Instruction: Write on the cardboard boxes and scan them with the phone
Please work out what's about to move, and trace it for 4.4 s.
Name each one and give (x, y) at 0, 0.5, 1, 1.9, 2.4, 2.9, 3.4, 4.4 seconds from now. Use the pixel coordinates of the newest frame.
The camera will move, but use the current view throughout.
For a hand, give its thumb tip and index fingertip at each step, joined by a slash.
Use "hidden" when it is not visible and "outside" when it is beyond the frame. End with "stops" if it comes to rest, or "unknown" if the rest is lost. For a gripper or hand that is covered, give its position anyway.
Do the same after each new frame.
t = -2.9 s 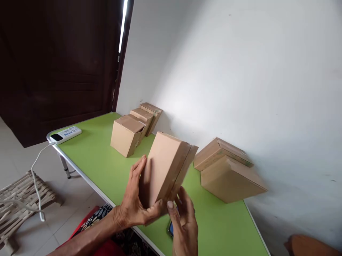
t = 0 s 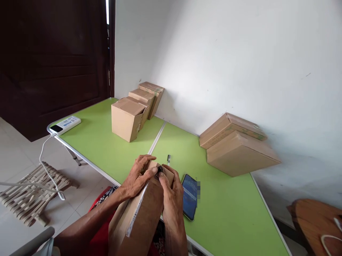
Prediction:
pen: (168, 161) (168, 161) (173, 163) (180, 194) (192, 199) (200, 165) (169, 170) (169, 170)
left hand: (156, 168)/(158, 160) (151, 171)/(153, 163) (152, 189)/(152, 159) (150, 190)/(153, 162) (150, 189)/(152, 161) (148, 188)/(150, 160) (148, 186)/(150, 160) (150, 187)/(152, 160)
right hand: (160, 170)/(162, 165) (171, 169)/(168, 165) (168, 167)/(173, 174) (161, 178)/(163, 179) (168, 181)/(169, 186) (183, 159)/(180, 163) (172, 174)/(177, 177) (189, 211)/(183, 198)

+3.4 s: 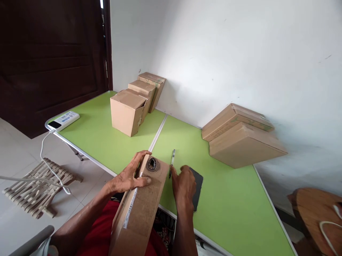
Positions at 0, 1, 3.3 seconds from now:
smartphone: (196, 188) (195, 194) (184, 202)
right hand: (174, 167)/(179, 170) (194, 205)/(187, 191) (186, 203)/(172, 196)

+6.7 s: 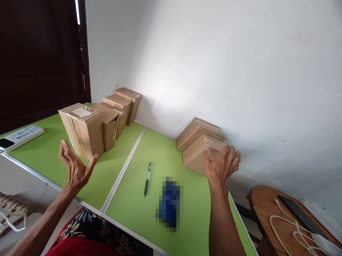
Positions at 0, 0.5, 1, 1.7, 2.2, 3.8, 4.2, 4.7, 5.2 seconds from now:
plain cardboard box: (200, 154) (220, 165) (222, 190) (176, 184) (128, 180) (132, 196) (127, 191) (136, 183) (131, 180)
left hand: (103, 155)/(69, 139) (173, 169)/(163, 152) (220, 190)/(200, 173) (146, 208)/(134, 165) (111, 173)/(110, 155) (127, 186)/(125, 159) (124, 159)/(127, 146) (130, 158)/(133, 146) unknown
right hand: (206, 148)/(221, 144) (258, 183)/(238, 173) (247, 206)/(230, 195) (192, 201)/(173, 180) (159, 210)/(162, 181) (149, 182)/(145, 172) (137, 176)/(141, 173) (147, 164)/(140, 166) (152, 179)/(155, 185)

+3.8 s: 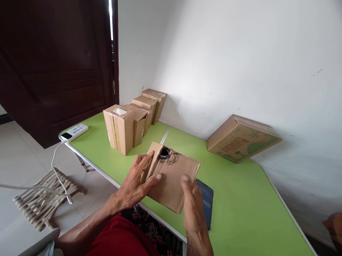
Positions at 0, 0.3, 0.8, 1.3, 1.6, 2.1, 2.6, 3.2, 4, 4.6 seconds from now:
plain cardboard box: (170, 176) (165, 173) (168, 168) (165, 166) (163, 164) (165, 172) stops
pen: hidden hidden hidden hidden (185, 162) (213, 176) (208, 176) (241, 183) hidden hidden
smartphone: (206, 203) (206, 203) (206, 203) (206, 203) (206, 203) (206, 203) (206, 203) (206, 203) (206, 203) (197, 206)
left hand: (161, 173)/(156, 151) (157, 150)/(157, 140) (162, 150)/(163, 140) unknown
right hand: (182, 173)/(175, 167) (170, 166)/(171, 167) (179, 156)/(170, 159) (181, 176)/(184, 183) (180, 169)/(182, 179) (177, 158)/(174, 157) (171, 158)/(169, 158) (210, 153)/(206, 156) (190, 183)/(195, 188) (192, 203)/(199, 210)

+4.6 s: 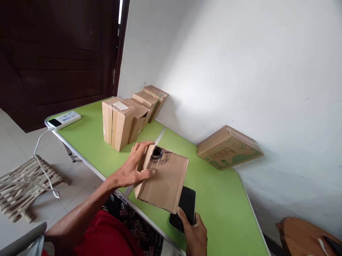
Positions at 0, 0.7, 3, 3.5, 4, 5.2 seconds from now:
plain cardboard box: (162, 178) (155, 177) (166, 186) (165, 188) (140, 187) (101, 140)
smartphone: (184, 208) (187, 197) hidden hidden (210, 224) (210, 224)
left hand: (155, 172)/(155, 145) (155, 177)/(156, 147) (156, 179)/(159, 150) (156, 182)/(158, 150) (137, 203)/(137, 167) (95, 196)/(84, 159)
right hand: (179, 204)/(184, 210) (175, 205)/(171, 186) unknown

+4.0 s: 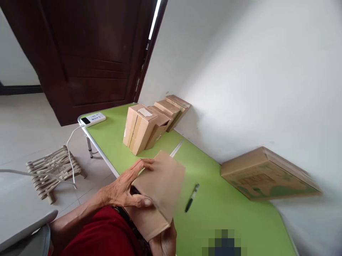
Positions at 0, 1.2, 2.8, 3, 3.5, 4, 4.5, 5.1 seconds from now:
plain cardboard box: (157, 193) (123, 140) stops
green-printed cardboard box: (266, 174) (266, 174) (258, 196) (250, 197) (206, 189) (195, 180) (192, 184) (186, 185)
left hand: (154, 208)/(155, 172) (114, 191)/(109, 155) unknown
right hand: (170, 208)/(153, 193) (226, 175)/(243, 174) (307, 235)/(272, 212) (263, 221)/(237, 201) (216, 203)/(220, 188) (234, 202)/(211, 183) (233, 228)/(227, 202) (244, 203)/(222, 180)

